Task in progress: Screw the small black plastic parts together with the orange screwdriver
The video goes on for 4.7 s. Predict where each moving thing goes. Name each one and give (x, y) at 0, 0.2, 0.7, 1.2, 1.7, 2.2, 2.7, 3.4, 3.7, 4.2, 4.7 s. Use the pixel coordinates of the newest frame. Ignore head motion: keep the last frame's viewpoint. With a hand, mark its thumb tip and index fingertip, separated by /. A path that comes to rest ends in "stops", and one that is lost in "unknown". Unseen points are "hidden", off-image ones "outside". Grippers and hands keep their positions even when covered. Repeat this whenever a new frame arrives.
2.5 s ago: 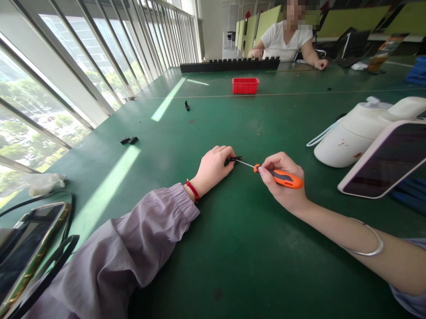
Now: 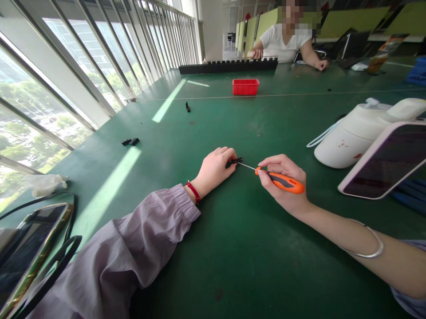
orange and black screwdriver: (273, 178) (273, 176) (271, 179) (272, 179) (273, 172) (245, 132) (248, 129) (248, 133) stops
right hand: (258, 174)/(262, 168) (259, 175)/(267, 158) (259, 176)/(271, 154) (260, 176)/(269, 156) (259, 170)/(267, 168) (233, 125)/(243, 122) (238, 117)/(252, 124) (237, 118)/(246, 129) (238, 124)/(243, 126) (240, 123)/(244, 126) (240, 127)/(242, 125)

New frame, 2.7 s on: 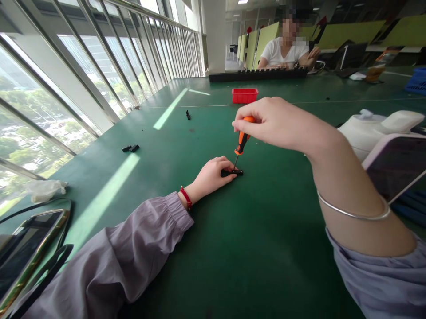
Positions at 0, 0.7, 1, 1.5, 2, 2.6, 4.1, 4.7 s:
orange and black screwdriver: (242, 140) (243, 143) (243, 144) (243, 144) (241, 144) (244, 140) (251, 140) (251, 141)
right hand: (232, 128)/(246, 135) (231, 129)/(241, 139) (233, 135)/(239, 137) (234, 133)/(239, 136) (234, 138)/(237, 135) (241, 134)/(243, 135) (242, 126)/(250, 135) (246, 134)/(247, 132)

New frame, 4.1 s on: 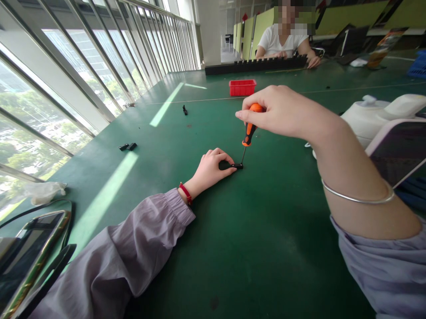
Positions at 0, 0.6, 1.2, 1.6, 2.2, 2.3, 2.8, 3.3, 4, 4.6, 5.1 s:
right hand: (241, 117)/(249, 127) (245, 125)/(246, 123) (242, 120)/(248, 127) (243, 125)/(246, 127) (249, 124)/(249, 125) (245, 120)/(252, 130) (245, 121)/(252, 132) (241, 128)/(248, 132) (244, 124)/(252, 131) stops

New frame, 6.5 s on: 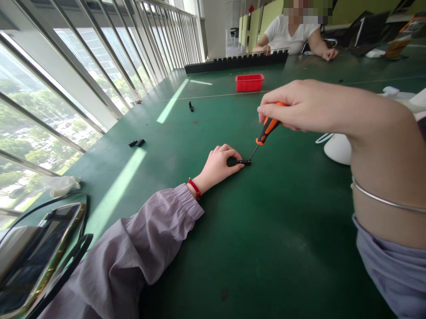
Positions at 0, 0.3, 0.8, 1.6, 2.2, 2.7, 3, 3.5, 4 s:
orange and black screwdriver: (267, 130) (266, 131) (265, 130) (266, 129) (269, 144) (272, 141) (267, 139) (266, 135) (268, 142)
right hand: (257, 111)/(270, 126) (253, 113)/(265, 128) (257, 120)/(267, 127) (258, 120)/(264, 124) (259, 132)/(267, 138) (259, 130)/(268, 133) (261, 133)/(263, 127) (256, 123)/(266, 129) (252, 128)/(262, 125)

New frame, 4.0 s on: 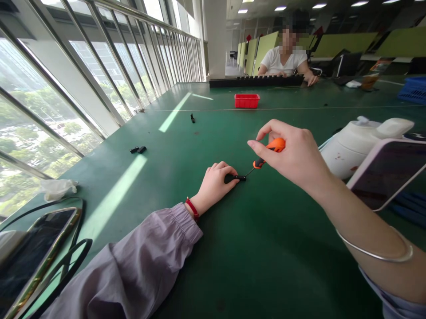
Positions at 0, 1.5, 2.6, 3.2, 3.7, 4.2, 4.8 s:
right hand: (251, 144)/(260, 142) (254, 144)/(260, 140) (255, 150)/(258, 135) (250, 150)/(258, 144) (251, 151)/(256, 149) (247, 156)/(253, 158) (248, 159)/(249, 152)

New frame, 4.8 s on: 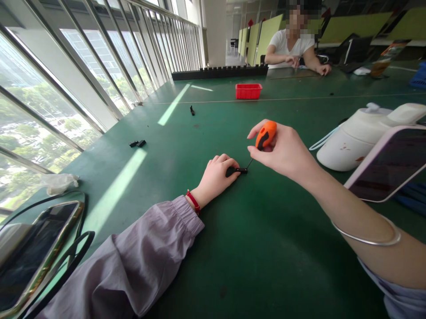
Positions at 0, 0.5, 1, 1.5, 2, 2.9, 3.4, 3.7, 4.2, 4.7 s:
orange and black screwdriver: (260, 145) (258, 144) (271, 146) (257, 164) (257, 166) (258, 165) (256, 169) stops
right hand: (249, 150)/(250, 144) (247, 153)/(249, 144) (261, 150)/(257, 150) (249, 170)/(246, 165) (249, 171)/(246, 167) stops

